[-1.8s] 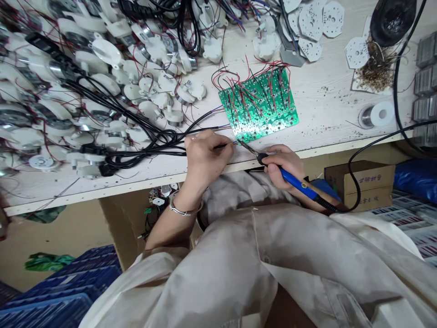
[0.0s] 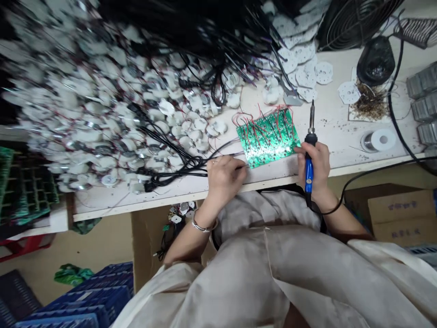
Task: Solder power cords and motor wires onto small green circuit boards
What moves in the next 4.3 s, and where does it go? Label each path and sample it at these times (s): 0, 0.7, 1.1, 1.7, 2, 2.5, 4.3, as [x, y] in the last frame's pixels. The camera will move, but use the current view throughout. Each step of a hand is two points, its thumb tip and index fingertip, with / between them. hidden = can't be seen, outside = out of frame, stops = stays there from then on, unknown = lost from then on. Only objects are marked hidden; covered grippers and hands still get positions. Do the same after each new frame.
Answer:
blue soldering iron: [309, 162] [312, 162] [315, 163] [312, 163] [312, 170] [283, 175] [304, 204]
black bundled power cord: hidden [175, 21] [187, 139] [197, 156] [193, 161] [188, 161] [188, 160]
left hand: [241, 165]/[243, 165] [182, 5]/outside [192, 147]/[191, 144] [271, 148]/[271, 149] [257, 160]/[256, 164] [259, 167]/[257, 168] [258, 162]/[257, 167]
right hand: [299, 155]/[300, 141] [302, 156]/[307, 144] [305, 156]/[309, 142] [303, 156]/[304, 143] [296, 161]/[293, 153] [266, 166]/[264, 165] [282, 190]/[279, 188]

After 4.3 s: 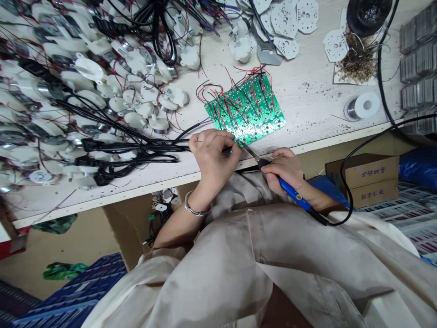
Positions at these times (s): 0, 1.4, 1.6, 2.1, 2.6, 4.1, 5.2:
blue soldering iron: [284, 184] [295, 177] [295, 177] [290, 181] [287, 181] [298, 149] [293, 150]
black bundled power cord: [137, 147] [136, 146] [138, 146] [136, 148] [137, 148] [119, 149] [116, 149]
left hand: [233, 143]/[232, 149] [239, 144]/[238, 145] [238, 144]/[240, 144] [238, 147]/[239, 151] [238, 147]/[239, 153] [234, 163]/[237, 160] unknown
right hand: [261, 173]/[259, 170] [279, 168]/[271, 165] [281, 168]/[274, 165] [275, 173]/[268, 172] [271, 174]/[264, 173] [286, 144]/[292, 129] [284, 145]/[288, 131]

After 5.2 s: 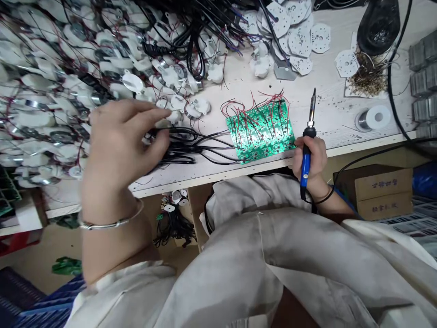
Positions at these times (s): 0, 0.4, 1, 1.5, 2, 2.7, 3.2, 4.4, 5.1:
blue soldering iron: [307, 157] [306, 156] [273, 163] [282, 157] [272, 157] [270, 160] [299, 181] [297, 176] [298, 175]
black bundled power cord: hidden [146, 134] [156, 134] [152, 136] [156, 136] [157, 135] [156, 134] [159, 134] [160, 134]
right hand: [297, 152]/[303, 138] [298, 151]/[304, 135] [253, 155]/[253, 149] [259, 148]/[264, 144] [253, 148]/[253, 145] [252, 147]/[255, 146] [284, 172]/[275, 169] [280, 166]/[271, 164] [282, 166]/[275, 163]

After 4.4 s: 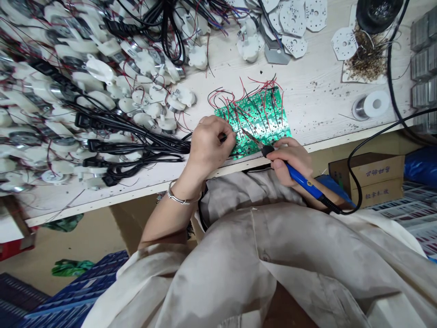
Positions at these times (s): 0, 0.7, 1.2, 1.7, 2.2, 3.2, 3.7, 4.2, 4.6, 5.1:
blue soldering iron: [291, 171] [292, 170] [295, 168] [290, 171] [288, 169] [314, 156] [312, 153] [311, 153] [296, 159] [292, 160]
left hand: [231, 133]/[229, 140] [231, 134]/[229, 140] [234, 137]/[234, 141] [234, 139]/[233, 144] [234, 140]/[233, 144] stops
right hand: [273, 161]/[263, 159] [275, 161]/[267, 158] [278, 161]/[270, 156] [274, 164]/[265, 162] [271, 163]/[262, 162] [295, 142]/[286, 137] [297, 140]/[292, 132] [293, 142]/[289, 132] [277, 152]/[269, 151] [271, 154]/[263, 154]

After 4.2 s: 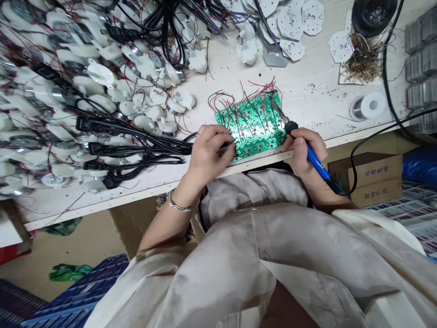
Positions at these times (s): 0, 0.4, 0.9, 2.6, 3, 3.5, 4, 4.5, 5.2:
blue soldering iron: [311, 154] [296, 160] [291, 160] [312, 155] [307, 154] [305, 157] [306, 156] [311, 151] [314, 147]
black bundled power cord: [135, 133] [134, 134] [133, 133] [130, 133] [119, 132] [130, 144] stops
black bundled power cord: hidden hidden hidden hidden hidden outside outside outside [129, 131]
left hand: [233, 144]/[234, 142] [234, 146]/[237, 141] [232, 144]/[235, 142] [230, 145]/[234, 142] [224, 131]/[224, 126] outside outside outside [189, 141]/[182, 128]
right hand: [293, 143]/[288, 134] [277, 153]/[269, 152] [271, 155]/[263, 156] [296, 144]/[296, 132] [293, 144]/[295, 132] [292, 143]/[292, 134] [292, 142]/[294, 133] [298, 137]/[300, 127] [305, 135]/[303, 124]

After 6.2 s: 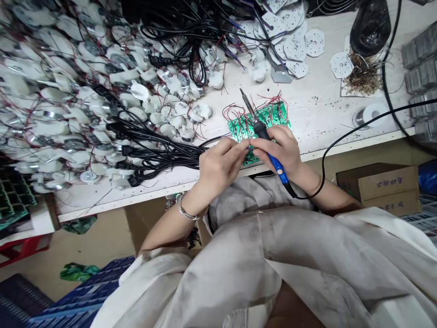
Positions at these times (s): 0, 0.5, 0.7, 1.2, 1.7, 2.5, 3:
blue soldering iron: [273, 159] [272, 166] [268, 163] [303, 168] [305, 163] [286, 157] [292, 152]
black bundled power cord: [164, 139] [155, 140] [154, 139] stops
left hand: [246, 152]/[250, 141] [245, 157]/[247, 156] [240, 148]/[241, 151] [238, 130]/[237, 134] stops
right hand: [255, 153]/[247, 142] [252, 155]/[252, 152] [253, 151]/[253, 149] [285, 160]/[284, 149] [291, 152]/[284, 147] [269, 146]/[263, 145] [272, 141]/[266, 142]

